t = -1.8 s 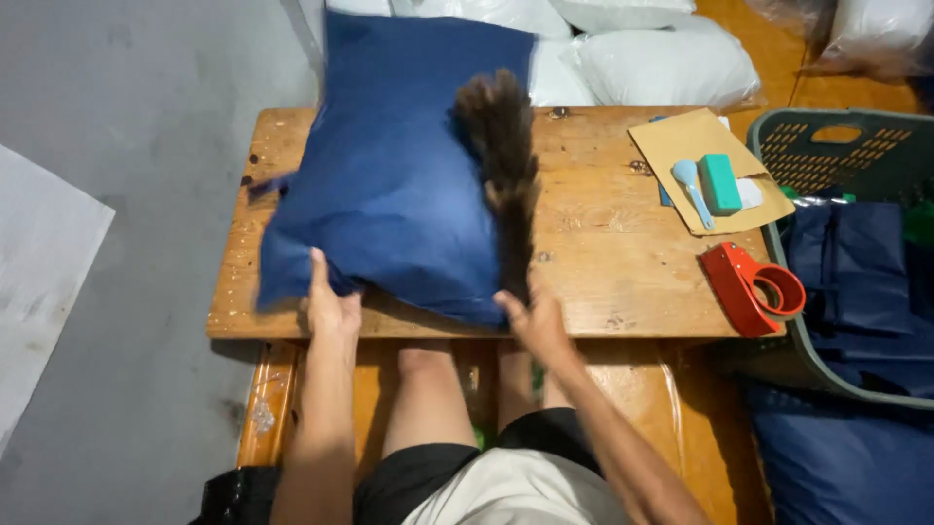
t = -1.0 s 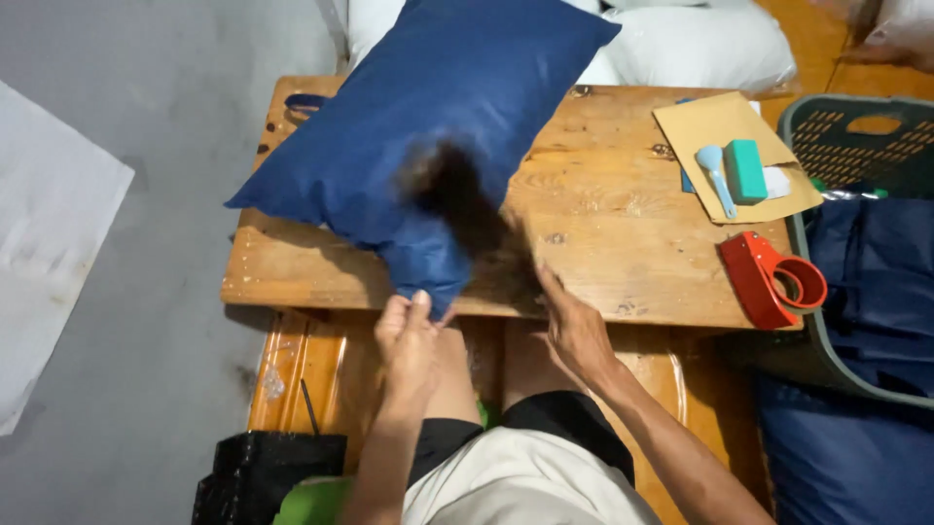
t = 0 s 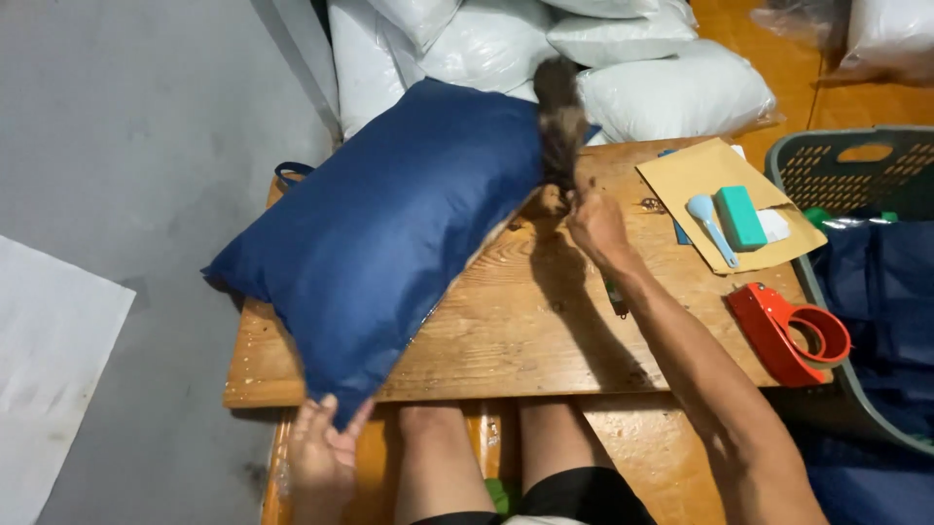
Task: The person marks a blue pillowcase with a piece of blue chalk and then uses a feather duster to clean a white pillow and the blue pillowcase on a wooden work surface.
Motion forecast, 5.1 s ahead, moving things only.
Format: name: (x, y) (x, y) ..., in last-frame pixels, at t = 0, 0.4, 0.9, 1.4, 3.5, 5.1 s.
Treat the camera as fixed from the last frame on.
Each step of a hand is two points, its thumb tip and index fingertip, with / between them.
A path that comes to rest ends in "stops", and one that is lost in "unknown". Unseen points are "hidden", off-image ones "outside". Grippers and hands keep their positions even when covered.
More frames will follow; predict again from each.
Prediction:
pillow in blue and clear carry bag: (397, 226) (393, 230) (397, 226) (395, 236) (448, 355) (441, 246)
brown feather duster: (566, 163) (433, 210) (365, 291) (601, 220) (791, 208) (403, 462)
left hand: (333, 404)/(324, 414) (367, 418)/(373, 403) (374, 425)/(378, 408) (374, 423)/(379, 408) (296, 389)/(245, 352) (375, 505)/(382, 512)
right hand: (570, 215)/(559, 184) (501, 248)/(483, 220) (465, 284)/(415, 266) (601, 232)/(592, 231) (720, 274)/(704, 276) (497, 481)/(450, 459)

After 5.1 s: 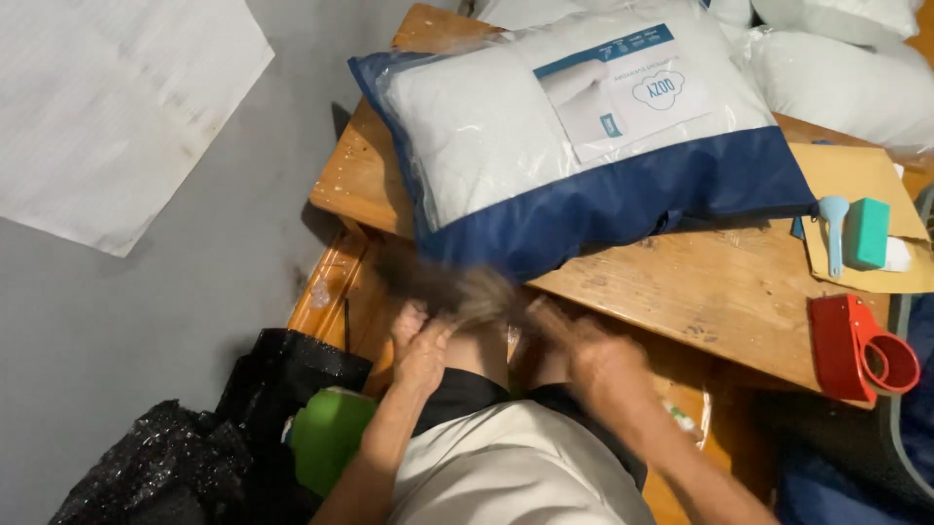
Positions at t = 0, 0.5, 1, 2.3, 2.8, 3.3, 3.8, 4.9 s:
pillow in blue and clear carry bag: (576, 131) (575, 142) (569, 137) (584, 125) (586, 77) (593, 108) (563, 155) (625, 140)
brown feather duster: (489, 299) (523, 220) (584, 213) (733, 183) (626, 121) (615, 167) (761, 320) (657, 311)
left hand: (423, 334)/(427, 342) (442, 319)/(432, 311) (422, 288)/(415, 265) (480, 198)/(485, 190) (457, 118)/(465, 113) (467, 154)/(472, 143) (526, 309)/(529, 313) (785, 187)/(761, 191)
right hand: (568, 347)/(533, 313) (582, 317)/(562, 274) (599, 320)/(593, 288) (676, 273)/(699, 224) (626, 236)/(664, 195) (662, 246)/(673, 209) (726, 396)/(761, 371) (658, 411)/(677, 380)

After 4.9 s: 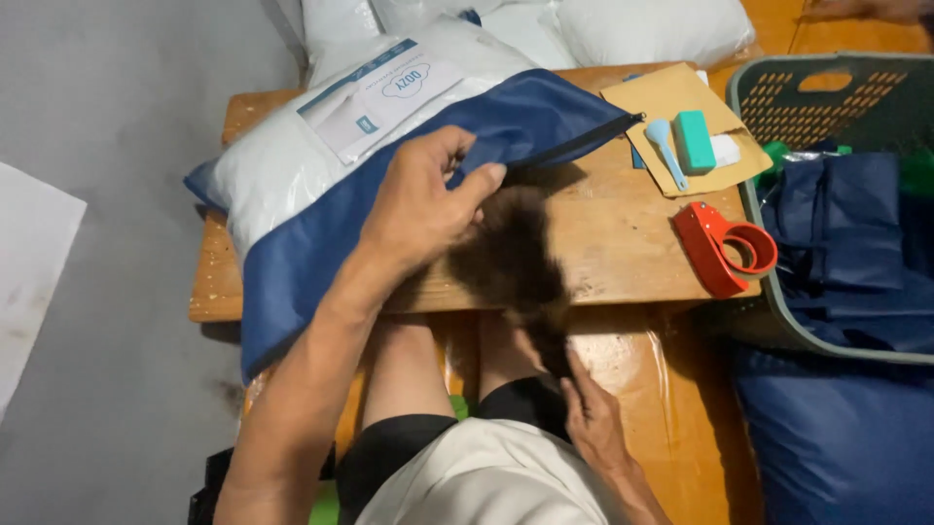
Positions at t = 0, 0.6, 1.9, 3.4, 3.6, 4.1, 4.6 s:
pillow in blue and clear carry bag: (394, 168) (390, 156) (389, 200) (379, 192) (369, 197) (376, 174) (380, 163)
brown feather duster: (533, 292) (434, 238) (464, 161) (391, 243) (536, 180) (420, 216) (476, 206)
left hand: (497, 168)/(483, 178) (468, 146)/(470, 144) (336, 327)/(346, 328) (348, 334)/(376, 342) (345, 335)/(364, 337) (309, 285)/(308, 271) (265, 268)/(265, 260)
right hand: (569, 382)/(573, 347) (485, 303)/(472, 273) (500, 241)/(489, 198) (496, 286)/(451, 246) (531, 253)/(532, 208) (485, 294)/(472, 246) (529, 277)/(520, 237)

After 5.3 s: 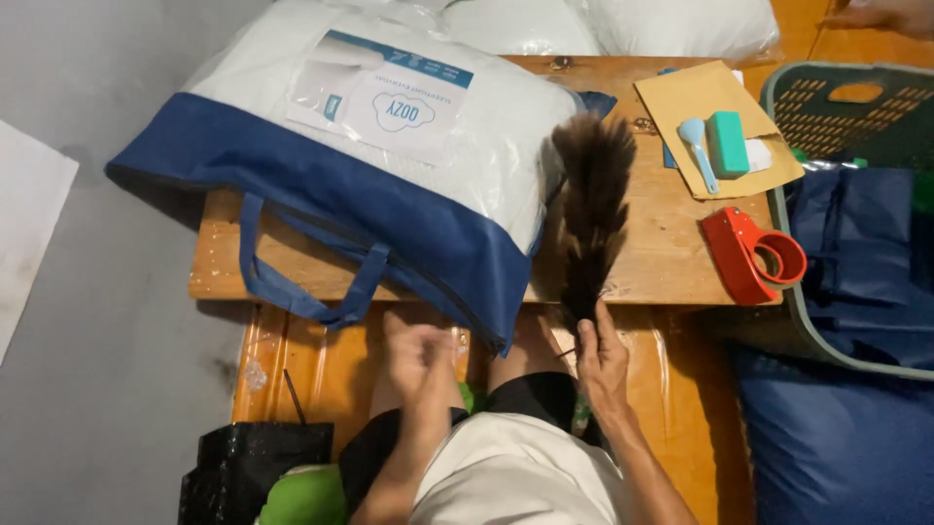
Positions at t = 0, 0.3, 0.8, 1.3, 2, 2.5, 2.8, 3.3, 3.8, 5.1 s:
pillow in blue and clear carry bag: (372, 153) (365, 154) (372, 156) (373, 153) (349, 130) (353, 140) (346, 141) (336, 172) (343, 178) (384, 128)
brown feather duster: (591, 241) (532, 273) (462, 303) (469, 242) (446, 288) (452, 267) (443, 255) (369, 340) (562, 84) (522, 208)
left hand: (439, 329)/(421, 329) (483, 309)/(470, 307) (443, 301)/(424, 284) (414, 288)/(414, 285) (337, 232)/(346, 220) (308, 237)/(326, 236) (334, 255)/(342, 249) (362, 336)/(336, 328) (372, 324)/(280, 286) (380, 300)/(376, 321)
right hand: (585, 327)/(597, 302) (575, 356)/(573, 324) (546, 317)/(525, 288) (535, 296)/(532, 260) (521, 315)/(510, 288) (526, 311)/(514, 292) (523, 293)/(515, 275) (490, 339)/(439, 309) (548, 177)/(572, 154) (541, 317)/(554, 277)

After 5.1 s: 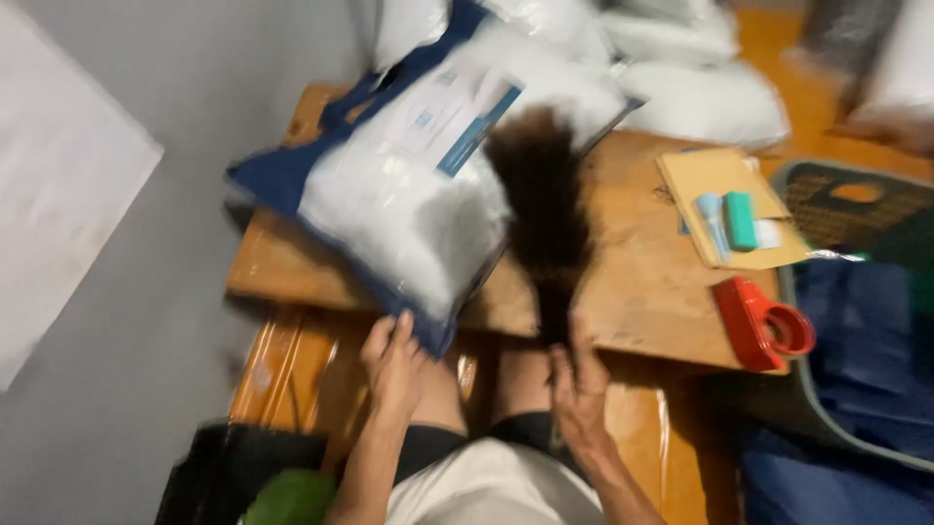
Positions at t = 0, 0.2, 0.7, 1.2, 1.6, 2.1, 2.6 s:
pillow in blue and clear carry bag: (438, 160) (441, 159) (440, 144) (435, 132) (426, 161) (428, 169) (426, 170)
brown feather duster: (552, 248) (440, 331) (411, 317) (510, 137) (579, 147) (603, 151) (496, 104)
left hand: (407, 314)/(400, 332) (398, 320)/(395, 329) (402, 331)/(377, 304) (335, 235)/(336, 230) (358, 287)/(358, 286) (381, 330)/(375, 344) (391, 342)/(395, 351)
right hand: (556, 351)/(574, 315) (514, 398)/(499, 357) (511, 378)/(479, 343) (536, 229)/(539, 186) (573, 210)/(568, 172) (608, 208)/(598, 160) (539, 138)/(515, 111)

